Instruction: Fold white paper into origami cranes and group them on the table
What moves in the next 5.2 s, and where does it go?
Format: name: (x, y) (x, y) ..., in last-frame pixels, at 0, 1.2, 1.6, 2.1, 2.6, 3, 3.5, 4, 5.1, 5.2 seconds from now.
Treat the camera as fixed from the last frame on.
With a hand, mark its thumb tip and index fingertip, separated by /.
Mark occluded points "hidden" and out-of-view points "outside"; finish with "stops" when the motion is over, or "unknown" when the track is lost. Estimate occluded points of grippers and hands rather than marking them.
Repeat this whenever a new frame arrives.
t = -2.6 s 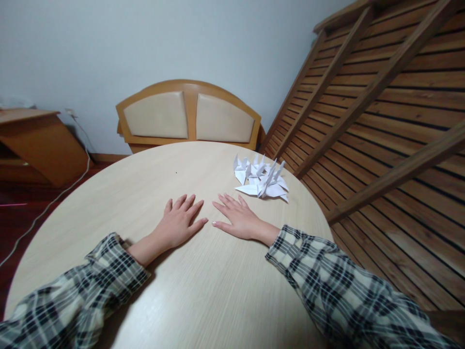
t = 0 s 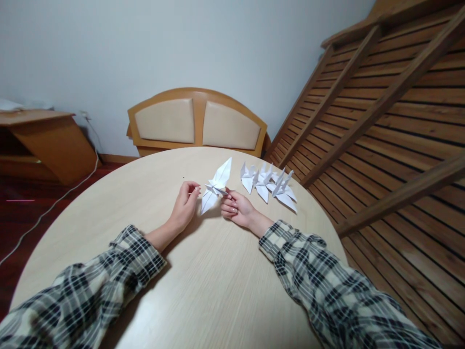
white paper origami crane: (216, 188) (206, 194) (204, 192) (205, 194) (205, 194) (206, 192) (205, 193) (204, 193) (210, 204) (211, 202)
left hand: (197, 188)/(199, 188) (202, 189)/(198, 193) (199, 187)/(197, 192) (202, 188)/(202, 194) (202, 189)/(202, 194) (200, 188)/(200, 190) (200, 188)/(200, 190) (197, 188)/(197, 191) (207, 194)/(210, 194) (205, 191)/(209, 188)
right hand: (224, 190)/(231, 198) (220, 189)/(222, 206) (221, 187)/(217, 202) (211, 203)/(210, 202) (212, 202)/(212, 208) (216, 199)/(214, 204) (213, 199)/(214, 204) (220, 192)/(218, 203) (210, 201)/(213, 205) (212, 199)/(213, 202)

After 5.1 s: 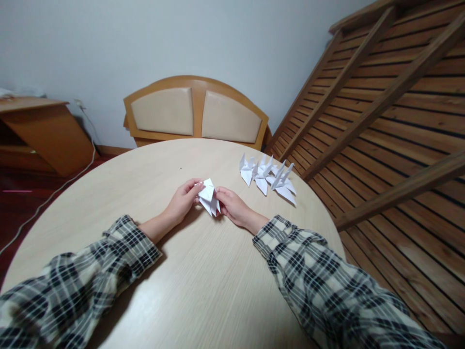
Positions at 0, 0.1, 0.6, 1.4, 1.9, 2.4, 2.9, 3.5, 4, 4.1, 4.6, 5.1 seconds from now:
left hand: (206, 184)/(208, 185) (203, 181)/(208, 179) (202, 182)/(210, 187) (209, 189)/(209, 189) (215, 197)/(212, 192) (211, 194)/(210, 190) (209, 192)/(207, 189) (207, 190)/(207, 184) (206, 187)/(205, 192) stops
right hand: (209, 192)/(211, 196) (211, 190)/(212, 194) (215, 189)/(220, 193) (219, 184)/(219, 192) (217, 188)/(215, 187) (214, 194)/(214, 190) (216, 193)/(211, 190) (213, 191)/(215, 182) (216, 188)/(213, 187) (216, 188)/(212, 186) (210, 196)/(210, 181) (212, 200)/(207, 184)

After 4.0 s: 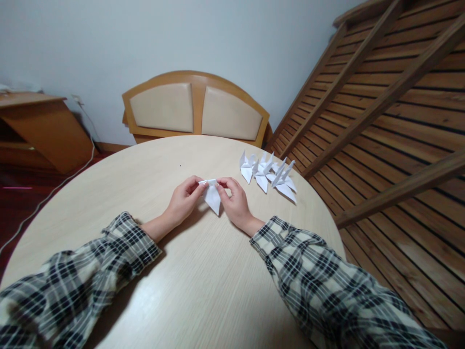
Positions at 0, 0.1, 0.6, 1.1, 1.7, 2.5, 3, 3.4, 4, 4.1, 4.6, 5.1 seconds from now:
left hand: (207, 184)/(206, 189) (207, 184)/(206, 189) (206, 183)/(206, 188) (205, 184)/(205, 187) (208, 183)/(207, 194) (214, 206)/(217, 178) (204, 194)/(214, 181) (201, 189)/(213, 181) (211, 188)/(210, 195) (210, 187)/(208, 194) (210, 186)/(209, 193) (209, 186)/(206, 188)
right hand: (216, 185)/(214, 185) (217, 185)/(213, 184) (210, 193)/(211, 179) (212, 197)/(208, 181) (216, 184)/(220, 192) (221, 179)/(219, 181) (221, 182)/(212, 178) (216, 186)/(211, 177) (215, 184)/(215, 190) (215, 184)/(216, 192) (218, 183)/(216, 194) (217, 188)/(215, 190)

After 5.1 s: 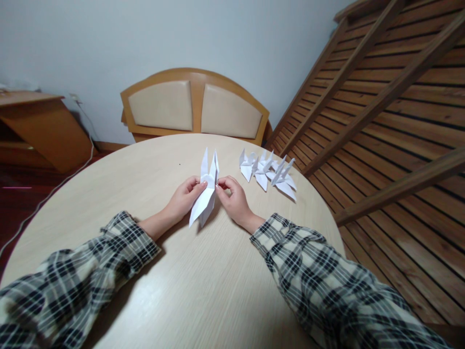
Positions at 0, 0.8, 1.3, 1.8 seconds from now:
left hand: (209, 184)/(205, 186) (201, 178)/(202, 189) (206, 183)/(204, 187) (210, 186)/(205, 186)

